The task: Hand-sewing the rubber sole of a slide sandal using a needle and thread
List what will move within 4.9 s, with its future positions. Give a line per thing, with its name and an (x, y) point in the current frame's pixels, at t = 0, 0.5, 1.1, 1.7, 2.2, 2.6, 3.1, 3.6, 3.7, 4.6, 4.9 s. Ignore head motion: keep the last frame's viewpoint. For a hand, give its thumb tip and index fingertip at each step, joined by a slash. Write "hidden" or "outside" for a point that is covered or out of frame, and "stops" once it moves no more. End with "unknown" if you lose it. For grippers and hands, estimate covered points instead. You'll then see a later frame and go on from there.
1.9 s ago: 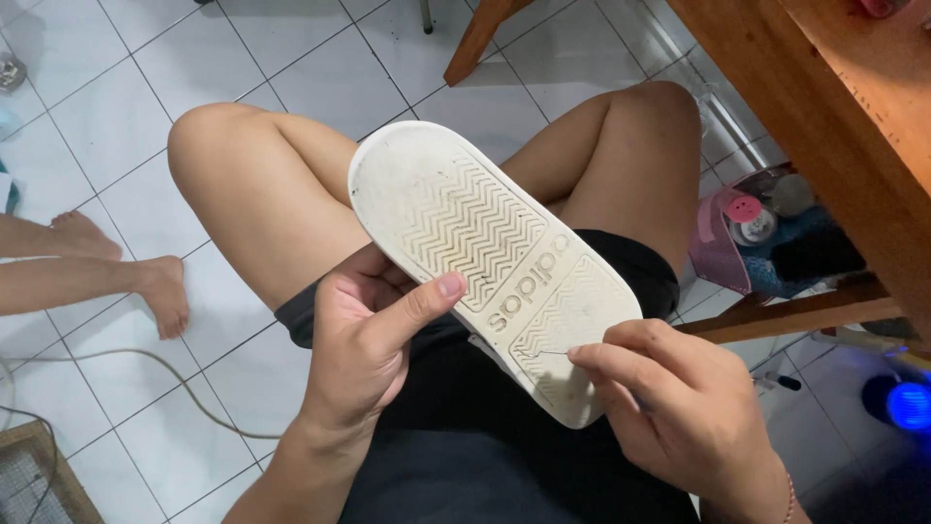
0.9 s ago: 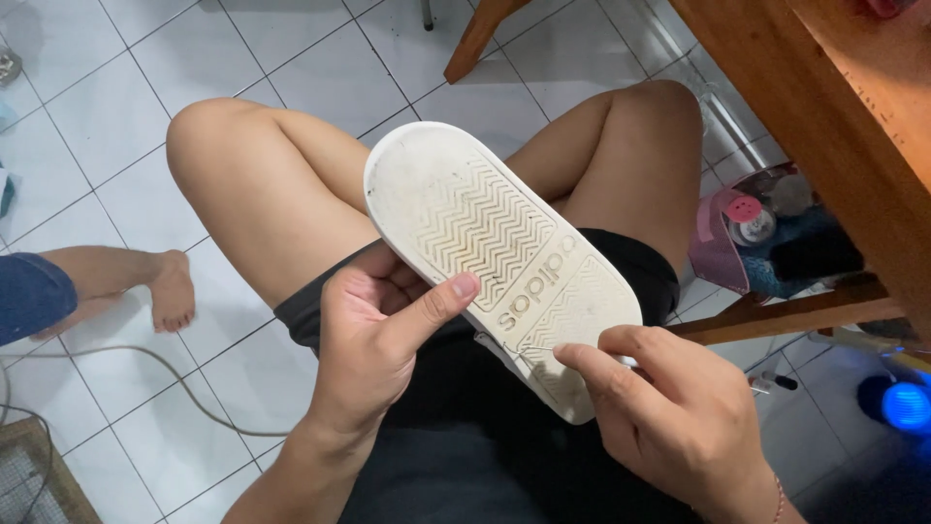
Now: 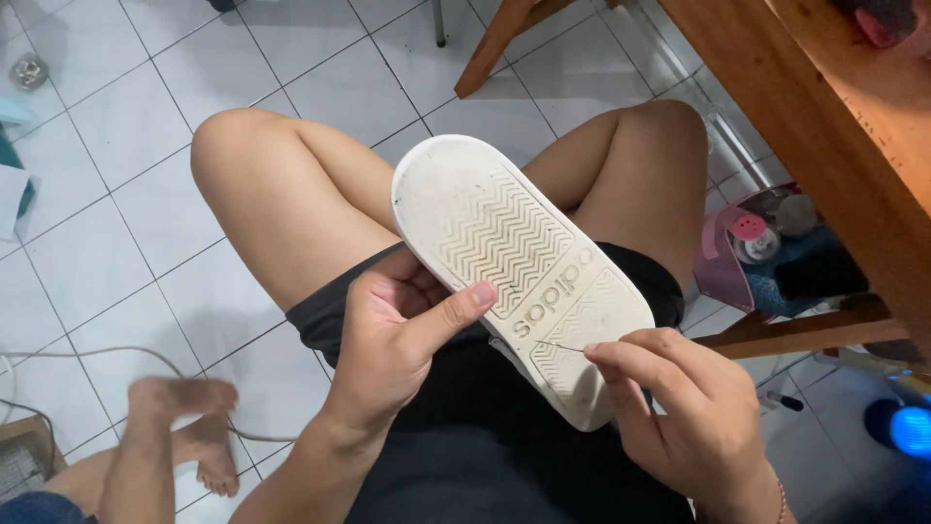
white Adidas slide sandal: (524, 281) (465, 209) (494, 290) (489, 287) (500, 290) (507, 285) (506, 287) (508, 276) (503, 279) (469, 248) (481, 273)
hooked metal needle tool with white handle: (577, 349) (619, 341) (573, 258) (562, 249) (567, 263) (568, 264) (575, 258) (569, 257) (575, 270) (577, 296) (584, 290)
left hand: (485, 299)/(485, 258) (436, 236)/(443, 174) (498, 295)/(506, 193) (495, 301)/(496, 195) (503, 315)/(508, 210) (516, 307)/(514, 200) (516, 309)/(513, 203) (519, 302)/(512, 201) (511, 309)/(504, 204) (434, 210)/(413, 126) (445, 223)/(434, 153)
right hand: (604, 368)/(600, 354) (647, 348)/(647, 336) (611, 281)/(594, 262) (598, 271)/(580, 254) (596, 291)/(578, 261) (595, 301)/(575, 269) (591, 276)/(587, 259) (599, 290)/(580, 261) (598, 302)/(579, 263) (595, 314)/(572, 277) (602, 316)/(586, 269)

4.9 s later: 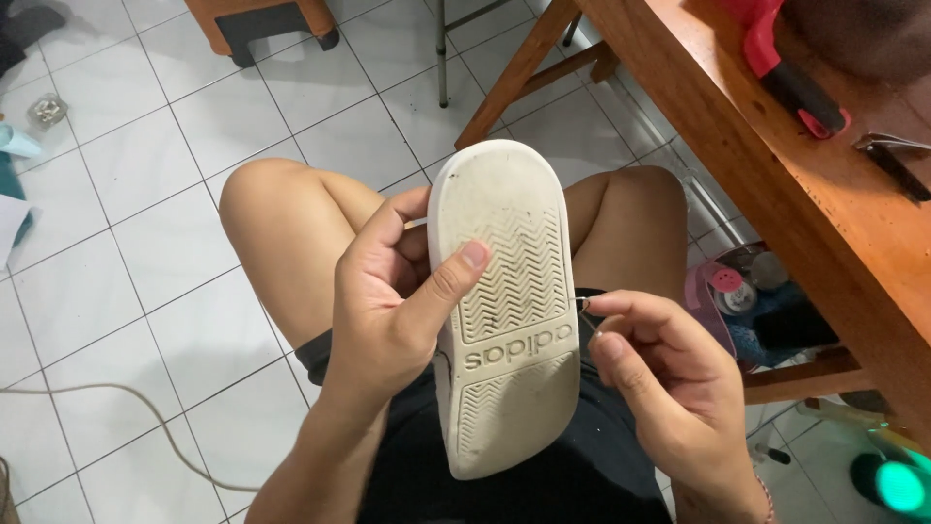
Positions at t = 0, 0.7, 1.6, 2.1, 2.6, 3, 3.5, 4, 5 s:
hooked metal needle tool with white handle: (592, 323) (578, 262) (593, 273) (604, 285) (597, 288) (603, 306) (584, 308) (579, 307) (586, 317)
left hand: (478, 261)/(468, 200) (490, 274)/(486, 220) (472, 269)/(478, 222) (460, 265)/(472, 217) (459, 257)/(469, 209) (452, 256)/(461, 210) (453, 255)/(463, 206) (455, 256)/(465, 208) (473, 265)/(483, 221)
right hand: (608, 347)/(594, 305) (604, 284)/(598, 263) (607, 293)/(601, 273) (626, 304)/(618, 292) (618, 305)/(610, 292) (626, 321)/(616, 312) (606, 324)/(598, 312) (600, 322)/(591, 310) (613, 342)/(602, 324)

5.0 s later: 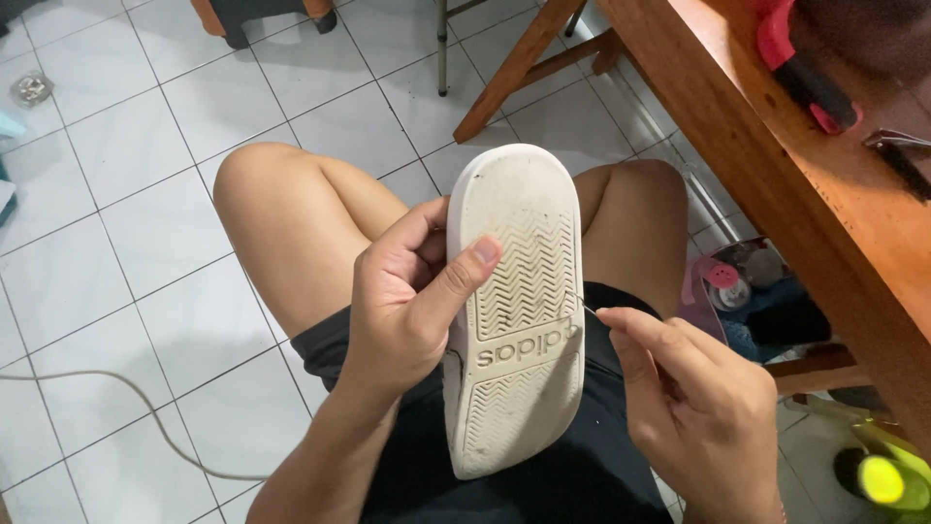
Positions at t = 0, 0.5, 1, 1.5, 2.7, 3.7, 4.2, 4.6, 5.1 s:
white Adidas slide sandal: (516, 307) (513, 301) (517, 300) (521, 300) (530, 303) (533, 305) (532, 307) (533, 311) (536, 315)
hooked metal needle tool with white handle: (594, 311) (626, 306) (550, 329) (547, 325) (558, 338) (565, 338) (560, 347) (569, 331) (564, 339)
left hand: (485, 255)/(494, 212) (475, 246)/(484, 205) (494, 245)/(492, 206) (499, 248)/(498, 205) (516, 256)/(512, 215) (530, 265)/(518, 220) (525, 268)/(519, 219) (527, 265)/(520, 219) (530, 273)/(525, 222)
right hand: (621, 337)/(610, 319) (646, 334)/(642, 314) (579, 347)/(567, 324) (587, 351)/(570, 325) (600, 366)/(575, 338) (612, 376)/(590, 344) (591, 374)/(569, 352) (618, 348)/(590, 330) (597, 362)/(577, 340)

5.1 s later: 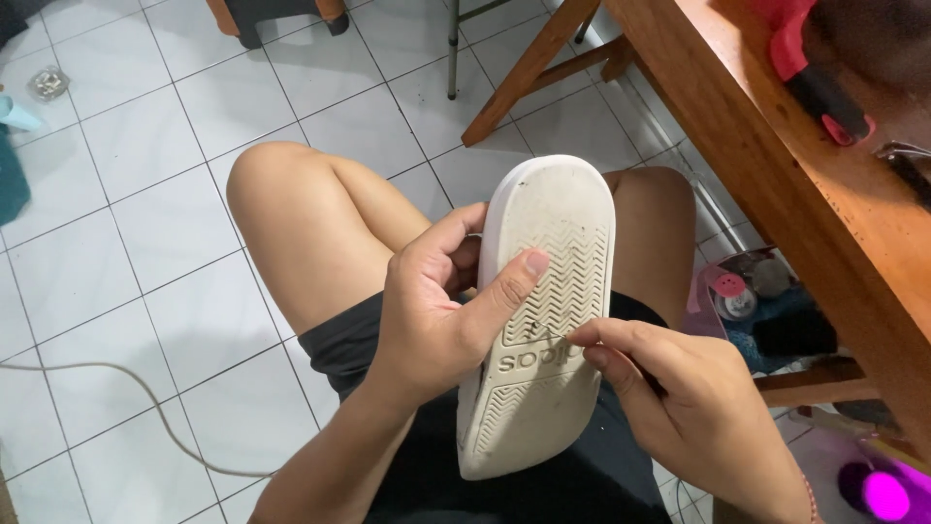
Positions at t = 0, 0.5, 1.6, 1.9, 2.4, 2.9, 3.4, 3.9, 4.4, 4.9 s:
hooked metal needle tool with white handle: (567, 339) (576, 340) (583, 347) (583, 351) (590, 344) (592, 350) (587, 347) (585, 349) (583, 342) (592, 361)
left hand: (536, 271)/(531, 222) (553, 270)/(536, 226) (560, 279)/(540, 231) (557, 283)/(536, 236) (562, 278)/(543, 237) (567, 280)/(544, 234) (561, 281)/(532, 231) (558, 284)/(530, 233) (555, 280)/(532, 233) (556, 287)/(538, 238)
right hand: (599, 362)/(580, 340) (641, 377)/(599, 335) (648, 389)/(605, 351) (625, 380)/(604, 365) (654, 385)/(609, 347) (668, 386)/(612, 343) (639, 378)/(611, 354) (614, 364)/(604, 351) (612, 362)/(606, 346) (619, 383)/(596, 370)

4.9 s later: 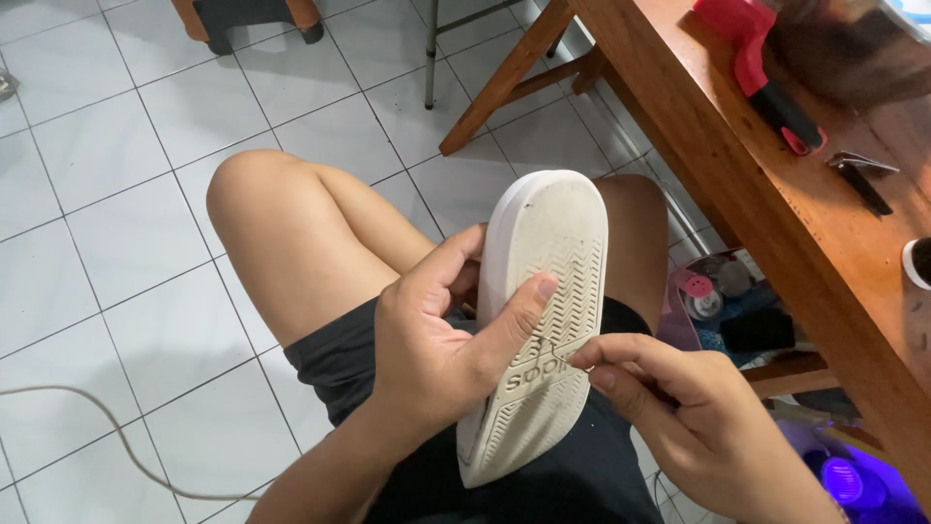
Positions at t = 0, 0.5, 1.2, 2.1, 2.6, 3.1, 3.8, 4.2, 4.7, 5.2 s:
white Adidas slide sandal: (535, 326) (525, 321) (526, 319) (519, 312) (530, 319) (529, 319) (543, 319) (546, 318) (524, 313) (518, 307)
hooked metal needle tool with white handle: (575, 364) (593, 357) (555, 342) (657, 389) (565, 344) (556, 344) (560, 346) (562, 344) (602, 377) (591, 362)
left hand: (546, 293)/(527, 245) (530, 286)/(505, 240) (539, 287)/(511, 237) (525, 279)/(504, 226) (534, 278)/(519, 231) (534, 278)/(517, 233) (552, 285)/(533, 230) (551, 287)/(531, 232) (524, 266)/(502, 215) (509, 272)/(492, 227)
right hand: (601, 384)/(579, 372) (645, 396)/(627, 364) (604, 375)/(579, 335) (702, 412)/(674, 398) (595, 371)/(585, 342) (595, 368)/(575, 341) (606, 375)/(585, 345) (599, 373)/(584, 342) (635, 406)/(622, 388) (614, 391)/(600, 370)

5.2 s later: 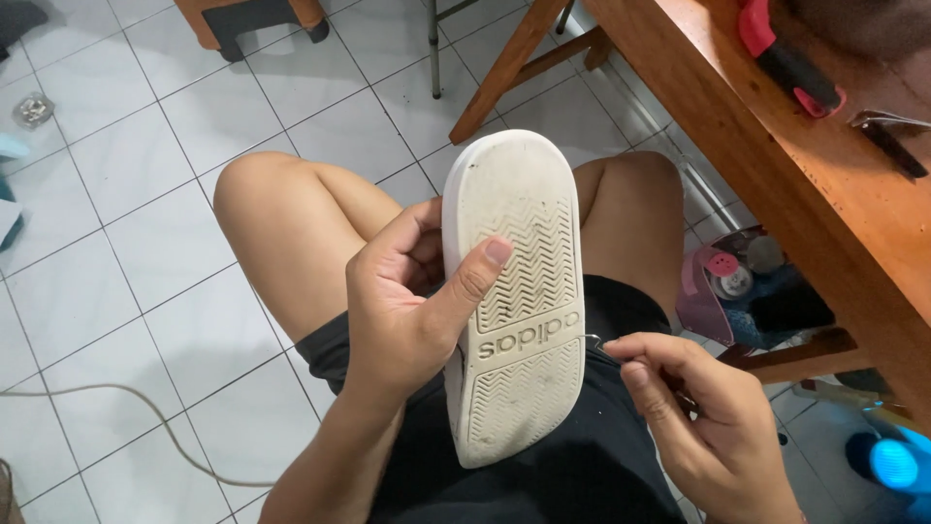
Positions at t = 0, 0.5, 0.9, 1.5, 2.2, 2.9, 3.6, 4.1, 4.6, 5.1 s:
white Adidas slide sandal: (514, 295) (517, 296) (515, 296) (481, 292) (469, 296) (528, 270) (575, 303) (645, 312) (659, 311) (617, 319)
hooked metal needle tool with white handle: (602, 348) (605, 353) (596, 352) (561, 365) (580, 362) (639, 227) (657, 217) (631, 275) (605, 331) (629, 228)
left hand: (501, 260)/(485, 216) (502, 266)/(488, 224) (501, 265)/(487, 224) (466, 247)/(446, 205) (449, 207)/(454, 181) (557, 222)/(476, 154) (486, 212)/(492, 241) (507, 233)/(516, 237) (509, 258)/(524, 242) (518, 244)/(526, 237)
right hand: (628, 377)/(613, 355) (606, 378)/(601, 345) (595, 376)/(589, 346) (538, 403)/(553, 361) (560, 394)/(554, 351) (563, 289)/(620, 255) (633, 256)/(614, 222) (649, 282)/(643, 265) (659, 242)/(624, 244) (632, 263)/(607, 229)

